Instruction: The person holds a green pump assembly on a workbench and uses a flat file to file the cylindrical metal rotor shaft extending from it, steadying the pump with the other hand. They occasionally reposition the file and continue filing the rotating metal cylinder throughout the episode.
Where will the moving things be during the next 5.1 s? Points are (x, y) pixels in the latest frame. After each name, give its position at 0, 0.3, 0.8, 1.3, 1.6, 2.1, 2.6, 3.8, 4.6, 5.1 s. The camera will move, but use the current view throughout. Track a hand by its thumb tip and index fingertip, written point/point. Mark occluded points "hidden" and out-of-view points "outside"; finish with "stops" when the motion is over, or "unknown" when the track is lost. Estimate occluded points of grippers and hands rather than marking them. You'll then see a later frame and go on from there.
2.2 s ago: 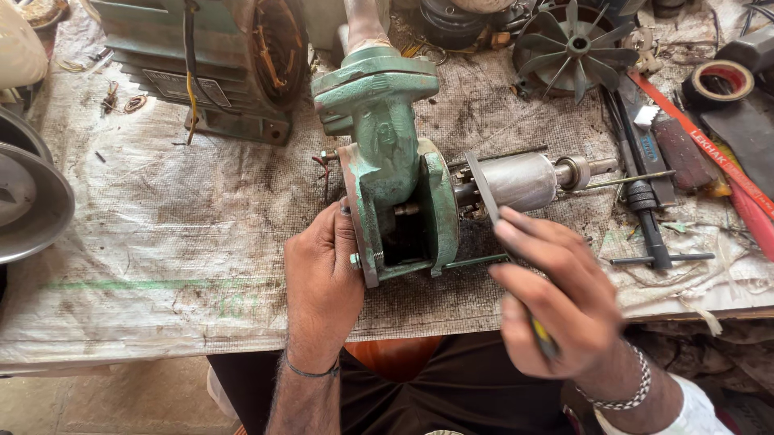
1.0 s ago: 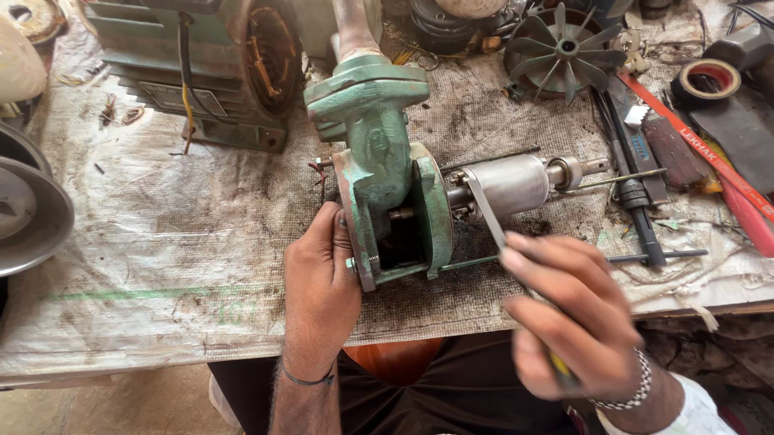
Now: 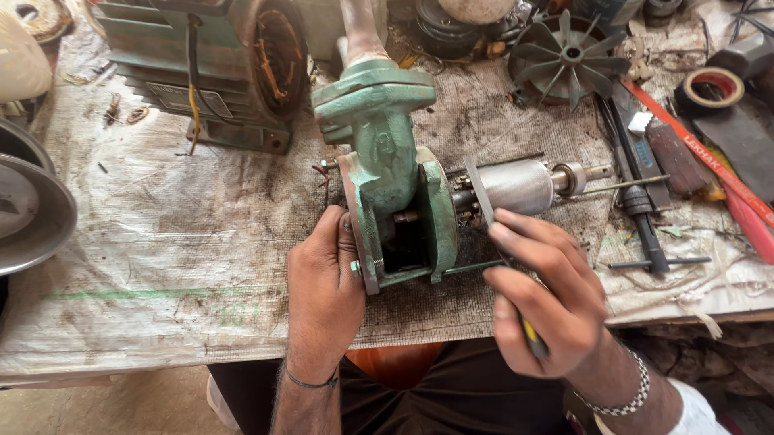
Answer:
flat file with black and yellow handle: (503, 251) (499, 250) (503, 251) (513, 262) (520, 272) (505, 251) (509, 263) (502, 251) (510, 257) (524, 277)
right hand: (517, 304)/(511, 279) (514, 296)/(506, 274) (510, 290)/(495, 269) (518, 295)/(506, 277) (525, 300)/(512, 284) (524, 298)/(515, 278) (510, 300)/(503, 281) (517, 302)/(508, 281) (521, 294)/(511, 279) (529, 301)/(515, 289)

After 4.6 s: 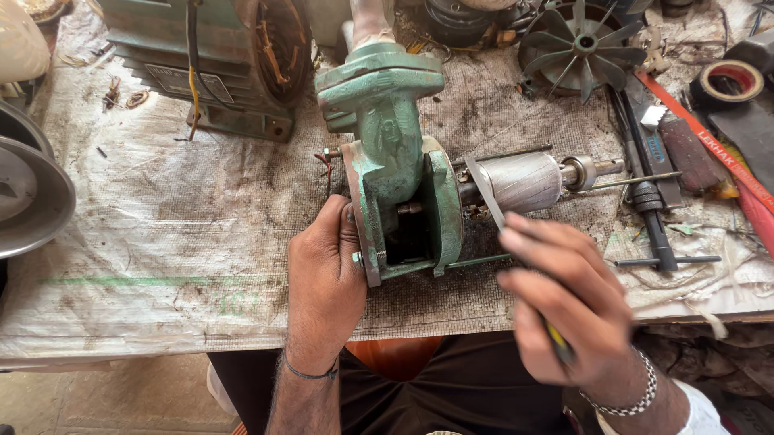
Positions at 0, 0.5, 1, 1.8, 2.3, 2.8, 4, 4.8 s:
flat file with black and yellow handle: (514, 251) (528, 272) (528, 267) (510, 248) (511, 249) (527, 271) (525, 268) (521, 267)
right hand: (524, 289)/(514, 274) (532, 296)/(518, 283) (536, 295)/(526, 283) (522, 300)/(517, 279) (530, 303)/(524, 284) (535, 304)/(523, 295) (527, 306)/(521, 289) (524, 307)/(513, 285)

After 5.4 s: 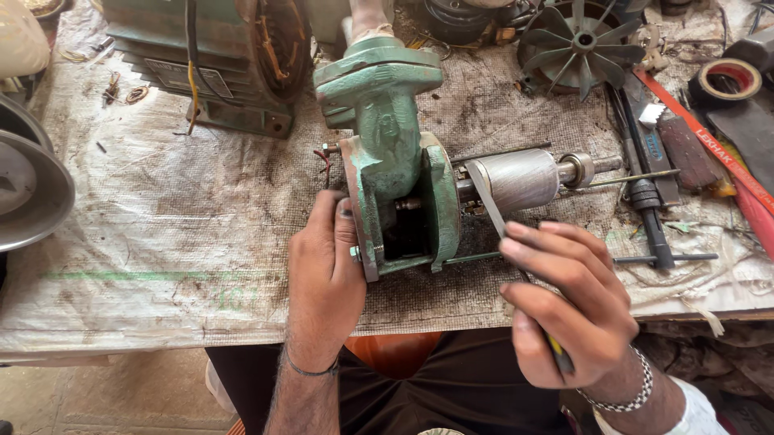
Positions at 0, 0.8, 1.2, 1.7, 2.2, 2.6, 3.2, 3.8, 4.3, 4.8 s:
flat file with black and yellow handle: (516, 262) (527, 275) (500, 243) (498, 238) (492, 239) (496, 251) (502, 270) (495, 251) (495, 256) (504, 269)
green pump assembly with metal rotor shaft: (405, 169) (404, 169) (402, 168) (398, 170) (384, 176) stops
left hand: (345, 204)/(363, 220) (349, 204)/(367, 223) (344, 205)/(361, 223) (341, 206)/(360, 229) (335, 217)/(353, 220) (332, 216)/(353, 230) (335, 212)/(353, 229) stops
right hand: (513, 295)/(502, 275) (533, 307)/(517, 291) (508, 289)/(495, 268) (499, 273)/(495, 230) (493, 276)/(493, 237) (491, 265)/(489, 236) (498, 292)/(500, 268) (490, 286)/(477, 248) (500, 294)/(483, 258) (501, 301)/(487, 265)

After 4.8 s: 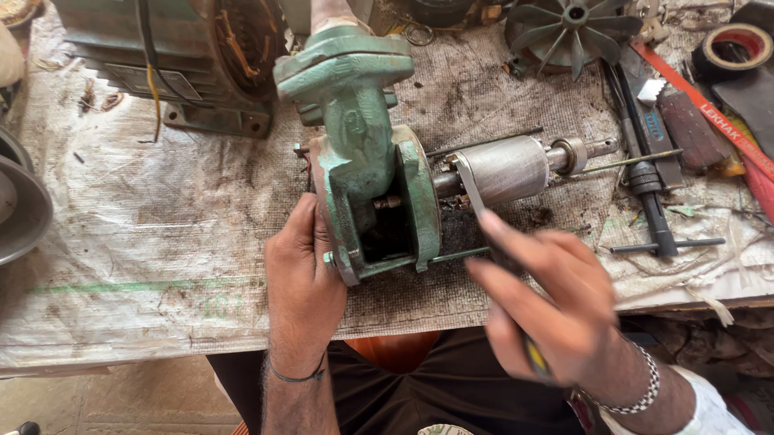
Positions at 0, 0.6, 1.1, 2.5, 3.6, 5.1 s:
flat file with black and yellow handle: (501, 261) (485, 249) (486, 241) (495, 246) (518, 270) (505, 217)
green pump assembly with metal rotor shaft: (379, 166) (377, 165) (377, 165) (380, 164) (385, 165) (402, 161)
left hand: (327, 205)/(347, 224) (322, 206)/(339, 222) (327, 205)/(349, 219) (329, 204)/(348, 225) (334, 206)/(355, 217) (346, 205)/(363, 225)
right hand: (499, 294)/(483, 258) (483, 285)/(469, 252) (484, 273)/(468, 241) (496, 278)/(480, 247) (521, 293)/(502, 254) (504, 251)/(507, 202)

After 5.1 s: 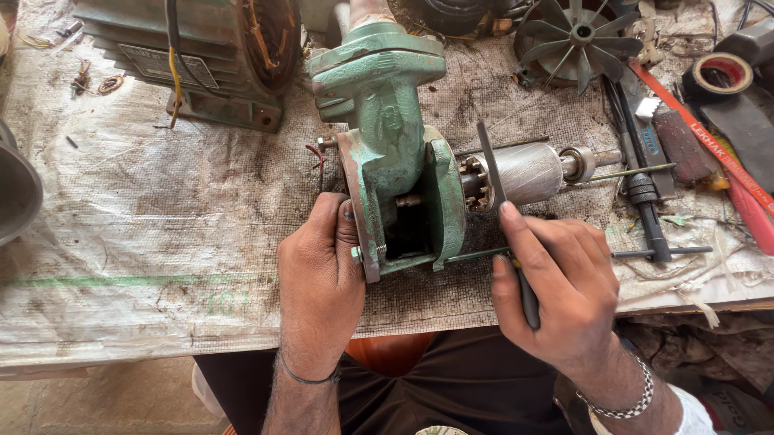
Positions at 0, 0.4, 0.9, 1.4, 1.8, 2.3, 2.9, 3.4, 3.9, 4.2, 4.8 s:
flat file with black and yellow handle: (507, 222) (510, 229) (507, 232) (508, 239) (504, 236) (519, 261) (505, 239) (520, 263) (504, 243) (501, 236) (507, 246)
left hand: (351, 204)/(365, 225) (353, 202)/(367, 223) (354, 203)/(366, 223) (352, 203)/(366, 224) (351, 204)/(364, 222) (351, 204)/(364, 221) (351, 201)/(364, 219) (346, 209)/(360, 196) (350, 202)/(367, 203) (348, 203)/(364, 202) (350, 202)/(367, 211)
right hand: (503, 255)/(510, 208) (502, 257)/(507, 215) (503, 259)/(505, 223) (510, 266)/(506, 233) (505, 265)/(500, 232) (513, 275)/(507, 245) (505, 264)/(501, 238) (514, 278)/(509, 257) (504, 263)/(501, 245) (507, 265)/(504, 247) (506, 267)/(505, 250)

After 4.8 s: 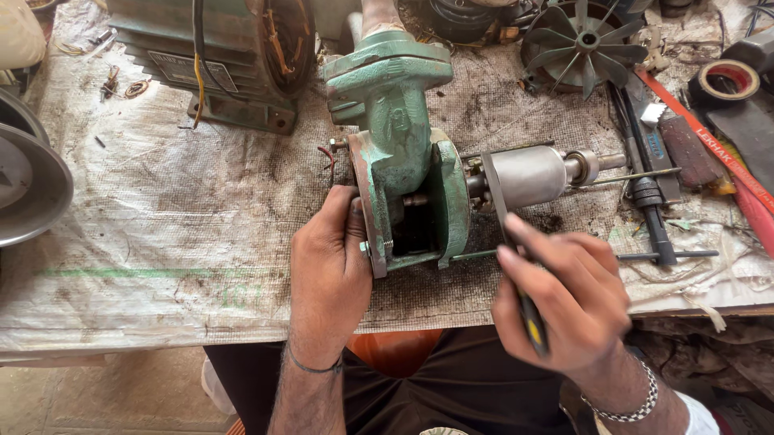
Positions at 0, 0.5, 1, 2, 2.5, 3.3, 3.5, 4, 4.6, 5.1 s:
flat file with black and yellow handle: (513, 249) (519, 259) (506, 240) (507, 246) (509, 251) (511, 254) (513, 257) (499, 234) (500, 229) (509, 244)
right hand: (512, 269)/(511, 252) (511, 278)/(510, 259) (507, 270)/(507, 249) (507, 271)/(507, 252) (513, 273)/(508, 255) (508, 278)/(501, 258) (505, 281)/(496, 258) (500, 271)/(489, 242) (504, 271)/(491, 239) (501, 274)/(485, 246)

